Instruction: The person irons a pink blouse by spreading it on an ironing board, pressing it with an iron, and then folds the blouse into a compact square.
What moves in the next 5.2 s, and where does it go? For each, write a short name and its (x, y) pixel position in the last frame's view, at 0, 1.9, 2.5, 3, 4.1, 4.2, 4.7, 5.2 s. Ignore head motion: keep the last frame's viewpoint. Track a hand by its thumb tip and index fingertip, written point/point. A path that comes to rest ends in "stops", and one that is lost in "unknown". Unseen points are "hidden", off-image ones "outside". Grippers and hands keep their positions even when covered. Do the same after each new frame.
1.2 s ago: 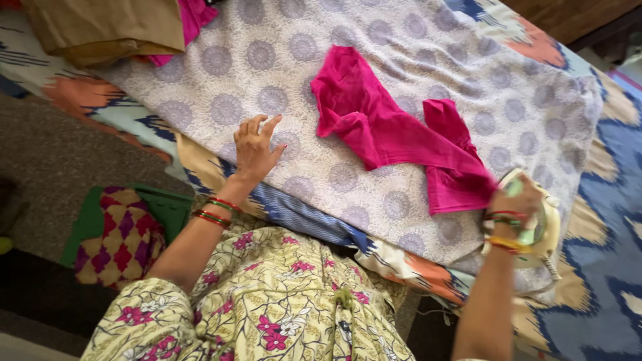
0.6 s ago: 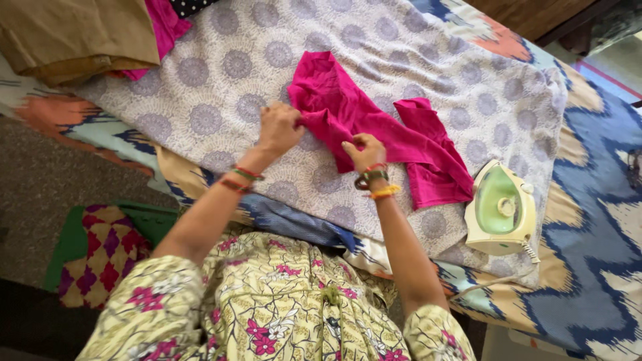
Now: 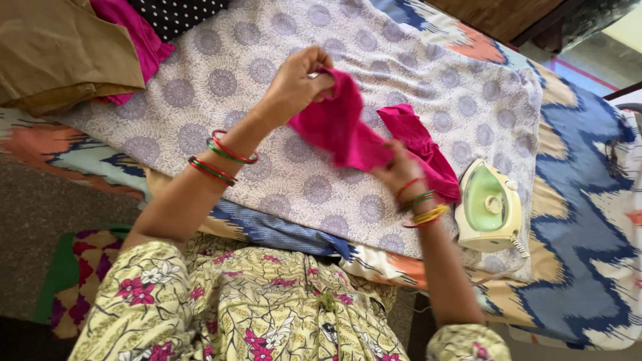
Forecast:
pink blouse: (366, 145) (409, 44) (392, 160) (389, 166) (385, 155) (386, 156) (396, 154) (387, 161)
cream and green iron: (488, 207) (488, 207) (488, 207) (488, 207) (361, 197) (360, 203) (348, 160) (355, 222)
left hand: (331, 78)/(330, 70) (299, 74)/(291, 30) (301, 189)/(273, 163) (303, 222)/(300, 203) (279, 157)/(271, 157) (279, 159)/(271, 158) (277, 156)/(270, 157) (311, 129)/(299, 128)
right hand: (377, 170)/(388, 148) (513, 83)/(517, 73) (406, 183)/(420, 178) (419, 198)/(421, 191) (379, 201)/(387, 187) (376, 211)/(385, 197) (367, 157)/(380, 155) (373, 232)/(386, 218)

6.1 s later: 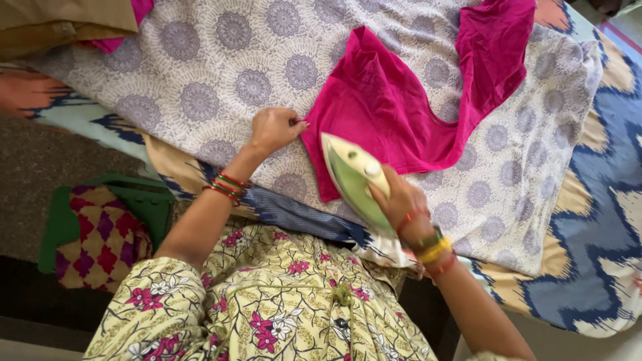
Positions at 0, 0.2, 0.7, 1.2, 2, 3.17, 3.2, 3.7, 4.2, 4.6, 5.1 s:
pink blouse: (416, 130) (417, 131) (419, 125) (412, 124) (418, 125) (425, 126) (425, 126) (417, 125) (361, 112) (425, 126) (417, 127)
cream and green iron: (359, 180) (364, 178) (341, 132) (397, 198) (408, 196) (353, 124) (352, 116) (365, 178) (398, 126) (400, 198) (510, 223)
left hand: (308, 125)/(297, 124) (304, 125)/(296, 126) (298, 113)/(289, 116) (300, 114)/(291, 119) (298, 118)/(291, 120) (297, 114)/(289, 117) (297, 113)/(288, 117) (296, 114)/(289, 117) (295, 109)/(288, 112) (293, 107)/(286, 110) (299, 117)/(289, 117)
right hand: (370, 184)/(380, 167) (374, 180)/(388, 164) (351, 126)/(364, 111) (415, 208)/(415, 184) (416, 199)/(429, 184) (362, 121)/(377, 109) (359, 111)/(375, 101) (374, 178)/(384, 160) (407, 117)/(423, 111) (408, 197)/(420, 183) (524, 212)/(547, 214)

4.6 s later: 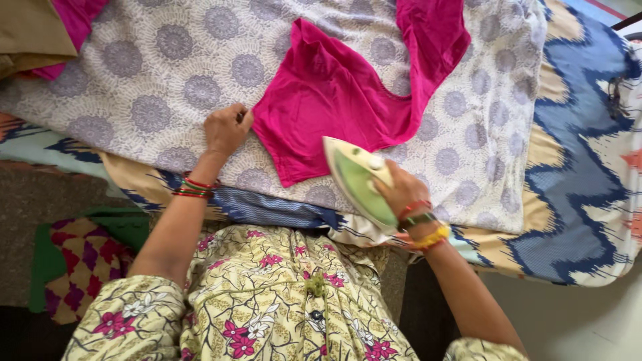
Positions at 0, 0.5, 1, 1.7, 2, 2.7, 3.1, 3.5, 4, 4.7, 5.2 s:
pink blouse: (379, 108) (373, 112) (381, 111) outside outside outside outside (315, 121) stops
cream and green iron: (361, 180) (480, 188) (488, 178) (488, 178) (488, 178) (488, 178) (488, 178) (488, 178) (485, 175) (453, 162) (415, 109)
left hand: (251, 112)/(245, 116) (260, 121)/(251, 122) (288, 59)/(293, 65) (332, 106)/(292, 36) (224, 67)/(228, 48) outside outside (184, 137)/(187, 138) (301, 157)/(305, 131) (370, 204)/(373, 196) (294, 157)/(290, 157)
right hand: (374, 179)/(384, 164) (494, 176)/(516, 174) (328, 129)/(332, 105) outside (623, 4)/outside (613, 17)/(597, 12) (532, 82)/(527, 84) (460, 151)/(463, 157) (499, 166)/(529, 168) (460, 175)/(478, 162) (418, 113)/(438, 102)

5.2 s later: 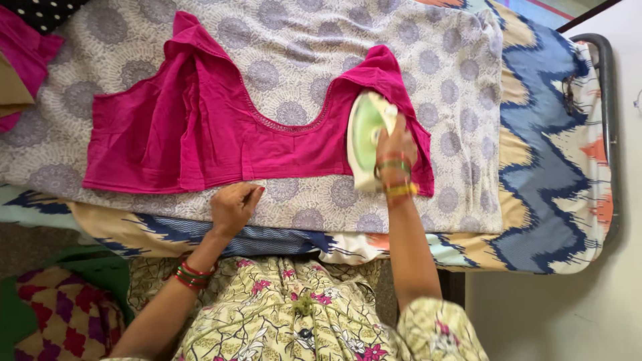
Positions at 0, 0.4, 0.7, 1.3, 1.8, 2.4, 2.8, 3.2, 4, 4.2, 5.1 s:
pink blouse: (281, 150) (281, 150) (281, 150) (281, 150) (297, 159) (291, 163) (268, 165) (268, 165) (260, 151) (256, 152) (265, 154)
cream and green iron: (371, 137) (362, 144) (358, 157) (359, 173) (352, 117) (346, 99) (333, 158) (317, 176) (281, 153) (271, 156) (255, 236)
left hand: (260, 188)/(256, 189) (259, 188)/(255, 190) (261, 191)/(257, 193) (276, 137)/(271, 129) (336, 69)/(335, 67) (323, 72)/(323, 67) (256, 102)/(252, 94) (152, 148)/(136, 138) (85, 145)/(71, 151) (84, 148)/(63, 152) (198, 197)/(203, 193)
right hand: (383, 130)/(401, 117) (376, 144)/(391, 124) (374, 163)/(388, 149) (372, 181)/(385, 163) (361, 137)/(375, 120) (356, 124)/(373, 105) (353, 168)/(367, 147) (347, 171)/(363, 150) (319, 131)/(331, 110) (313, 131)/(323, 109) (312, 218)/(314, 191)

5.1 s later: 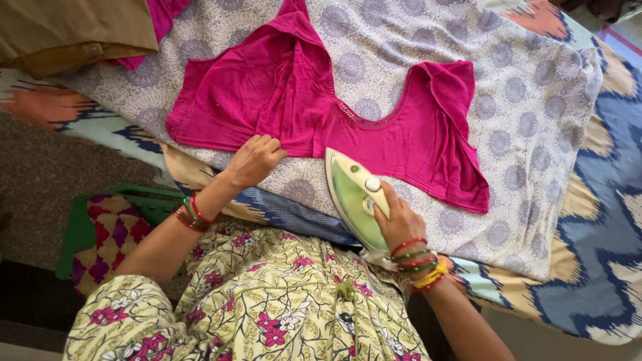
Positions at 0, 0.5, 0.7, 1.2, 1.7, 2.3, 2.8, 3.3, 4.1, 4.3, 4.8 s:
pink blouse: (341, 135) (328, 130) (336, 124) (310, 134) (300, 128) (297, 124) (292, 112) (275, 110) (383, 131) (383, 131) (350, 121)
cream and green iron: (358, 199) (376, 159) (358, 176) (341, 135) (334, 151) (330, 140) (322, 123) (305, 96) (310, 115) (315, 158) (310, 136)
left hand: (275, 159)/(281, 156) (310, 69)/(320, 57) (323, 48)/(328, 43) (323, 23)/(326, 20) (291, 73)/(267, 46) (291, 72)/(268, 23) (252, 34)/outside (244, 42)/(231, 7) (257, 136)/(255, 135) (256, 144)/(246, 125) (252, 51)/(238, 41)
right hand: (375, 206)/(383, 181) (392, 161)/(406, 140) (379, 185)/(388, 159) (353, 142)/(368, 118) (346, 159)/(361, 135) (342, 145)/(357, 120) (335, 126)/(350, 101) (317, 94)/(328, 70) (327, 116)/(331, 87) (334, 167)/(338, 137) (324, 142)/(335, 116)

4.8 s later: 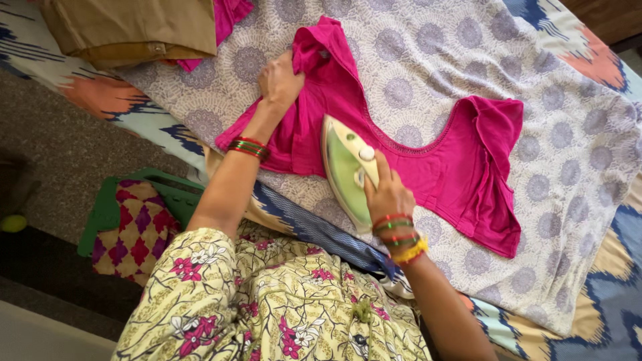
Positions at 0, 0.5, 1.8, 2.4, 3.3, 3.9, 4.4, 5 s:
pink blouse: (389, 155) (407, 163) (389, 154) (389, 154) (421, 176) (385, 176) stops
cream and green iron: (350, 168) (334, 125) (376, 193) (365, 177) (365, 138) (360, 124) (369, 109) (352, 200)
left hand: (303, 73)/(290, 61) (300, 72)/(286, 45) (305, 173)/(308, 164) (314, 117)/(318, 114) (375, 47)/(374, 52) (262, 79)/(255, 58) (231, 125)/(225, 114) (227, 127)/(221, 114)
right hand: (364, 176)/(378, 152) (347, 122)/(354, 99) (392, 202)/(408, 177) (380, 182)/(393, 158) (377, 143)/(395, 121) (371, 123)/(388, 105) (381, 100)/(397, 83) (368, 208)/(370, 180)

